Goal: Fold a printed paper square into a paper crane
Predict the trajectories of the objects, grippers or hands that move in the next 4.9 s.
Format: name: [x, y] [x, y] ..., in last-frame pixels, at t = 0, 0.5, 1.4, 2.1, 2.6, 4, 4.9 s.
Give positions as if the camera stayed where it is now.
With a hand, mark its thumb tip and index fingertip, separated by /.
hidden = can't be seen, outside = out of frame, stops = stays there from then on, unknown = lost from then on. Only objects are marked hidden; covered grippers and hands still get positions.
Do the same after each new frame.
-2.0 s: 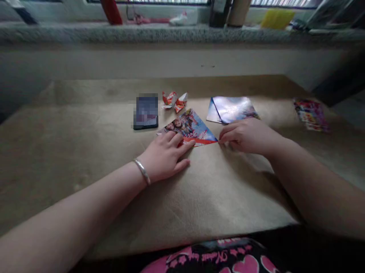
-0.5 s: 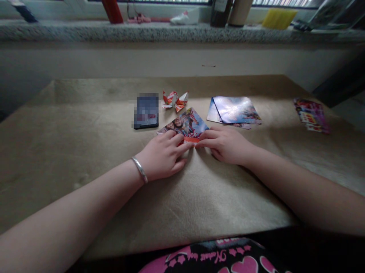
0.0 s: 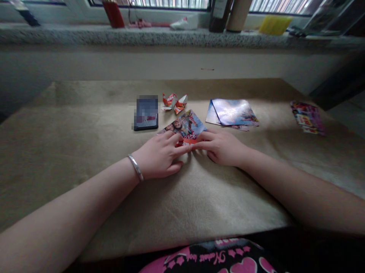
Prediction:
colorful printed origami paper: [187, 128] [187, 129] [186, 133] [186, 130] [186, 132] [187, 135] [196, 149]
left hand: [182, 162]/[195, 147] [177, 160]/[189, 149] [161, 154]/[172, 158] [175, 161]/[189, 149] [167, 154]/[178, 156] [168, 153]/[166, 159] [174, 151]/[181, 151]
right hand: [207, 148]/[191, 149] [208, 148]/[192, 150] [209, 149]/[193, 150] [202, 152]/[188, 149] [209, 151]/[193, 150] [222, 138]/[218, 144] [212, 141]/[202, 139]

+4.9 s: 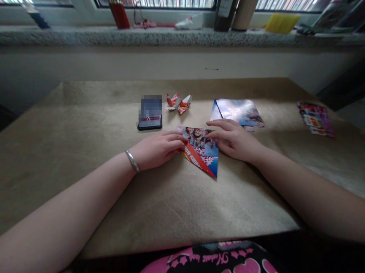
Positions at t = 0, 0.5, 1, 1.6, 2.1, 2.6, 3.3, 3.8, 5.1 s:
colorful printed origami paper: [201, 149] [192, 146] [190, 142] [194, 141] [198, 141] [201, 141] [204, 138] [207, 138] [199, 140]
left hand: [179, 150]/[186, 151] [179, 148]/[185, 137] [182, 153]/[184, 136] [183, 151]/[185, 143] [185, 155]/[191, 142] [186, 152]/[185, 151] [187, 156]/[194, 147] [187, 156]/[193, 146] [183, 161]/[193, 153]
right hand: [217, 140]/[207, 139] [215, 146]/[203, 144] [214, 150]/[202, 147] [213, 149]/[209, 151] [212, 147]/[208, 149] [211, 142]/[209, 146] [214, 139]/[212, 142] [216, 137]/[216, 140] [199, 147]/[202, 146]

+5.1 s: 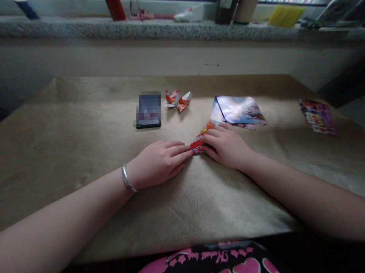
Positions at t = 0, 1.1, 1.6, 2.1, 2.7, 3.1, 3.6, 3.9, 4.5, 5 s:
colorful printed origami paper: [201, 140] [200, 141] [201, 142] [199, 144] [200, 142] [198, 141] [199, 143] [198, 145] [197, 139] [197, 134]
left hand: [184, 163]/[195, 154] [184, 165]/[191, 153] [181, 164]/[191, 154] [182, 164]/[192, 154] [181, 164]/[191, 155] [182, 164]/[190, 156] [180, 162]/[187, 158] [176, 159]/[178, 161] [182, 166]/[190, 157] [184, 167]/[192, 160]
right hand: [201, 148]/[204, 146] [201, 146]/[205, 146] [201, 146]/[206, 146] [201, 148]/[200, 144] [199, 148]/[199, 147] [199, 147]/[198, 147] [200, 147]/[197, 148] stops

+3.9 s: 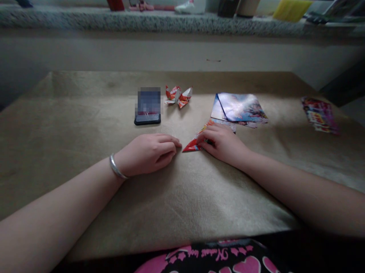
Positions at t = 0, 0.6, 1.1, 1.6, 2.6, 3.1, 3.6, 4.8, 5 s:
colorful printed origami paper: [198, 140] [197, 133] [197, 128] [197, 127] [196, 128] [197, 130] stops
left hand: [174, 154]/[177, 156] [181, 161]/[189, 152] [183, 162]/[191, 155] [182, 162]/[194, 153] [184, 161]/[191, 157] [181, 162]/[191, 157] stops
right hand: [199, 143]/[199, 144] [198, 149]/[198, 145] [201, 146]/[196, 146] [204, 147]/[198, 146] [204, 150]/[194, 149] [212, 143]/[203, 145] [219, 139]/[209, 142] [230, 133]/[217, 138] [232, 133]/[218, 138]

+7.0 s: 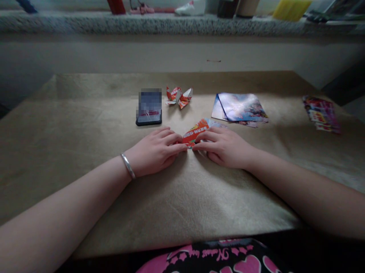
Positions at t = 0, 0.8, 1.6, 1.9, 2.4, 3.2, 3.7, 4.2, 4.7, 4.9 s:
colorful printed origami paper: [197, 132] [197, 134] [197, 135] [197, 136] [198, 134] [194, 135] [193, 140] [193, 139] [195, 143] [197, 142]
left hand: [179, 153]/[188, 149] [172, 151]/[178, 152] [163, 150]/[172, 154] [163, 149]/[169, 153] [172, 151]/[178, 152] [178, 154]/[183, 147] [181, 161]/[191, 151] [182, 160]/[196, 152] [183, 163]/[196, 156] [182, 162]/[196, 156]
right hand: [206, 152]/[193, 149] [209, 152]/[194, 150] [210, 152]/[195, 150] [211, 151]/[196, 149] [210, 152]/[198, 150] [210, 142]/[206, 143] [212, 135]/[204, 133] [203, 146]/[196, 125] [207, 141]/[200, 118] [213, 133]/[204, 118]

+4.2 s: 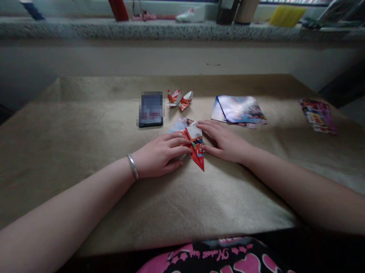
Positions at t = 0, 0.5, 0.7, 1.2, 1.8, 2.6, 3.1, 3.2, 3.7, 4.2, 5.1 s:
colorful printed origami paper: [192, 141] [193, 144] [195, 144] [197, 145] [192, 148] [192, 147] [190, 137] [189, 136] [189, 131] stops
left hand: [181, 161]/[194, 153] [182, 163]/[195, 157] [181, 162]/[195, 157] [182, 162]/[194, 157] [179, 151]/[182, 128] [175, 153]/[181, 151] [169, 150]/[173, 151] [169, 150]/[172, 151] [175, 140]/[169, 138] [169, 140]/[169, 136] [170, 140]/[171, 132]
right hand: [201, 147]/[195, 127] [205, 143]/[198, 122] [210, 135]/[202, 121] [207, 146]/[205, 141] [204, 156]/[191, 149] [208, 156]/[196, 146] [219, 147]/[203, 143] [215, 146]/[204, 143] [208, 136]/[210, 138] [214, 136]/[208, 133] [216, 136]/[215, 137]

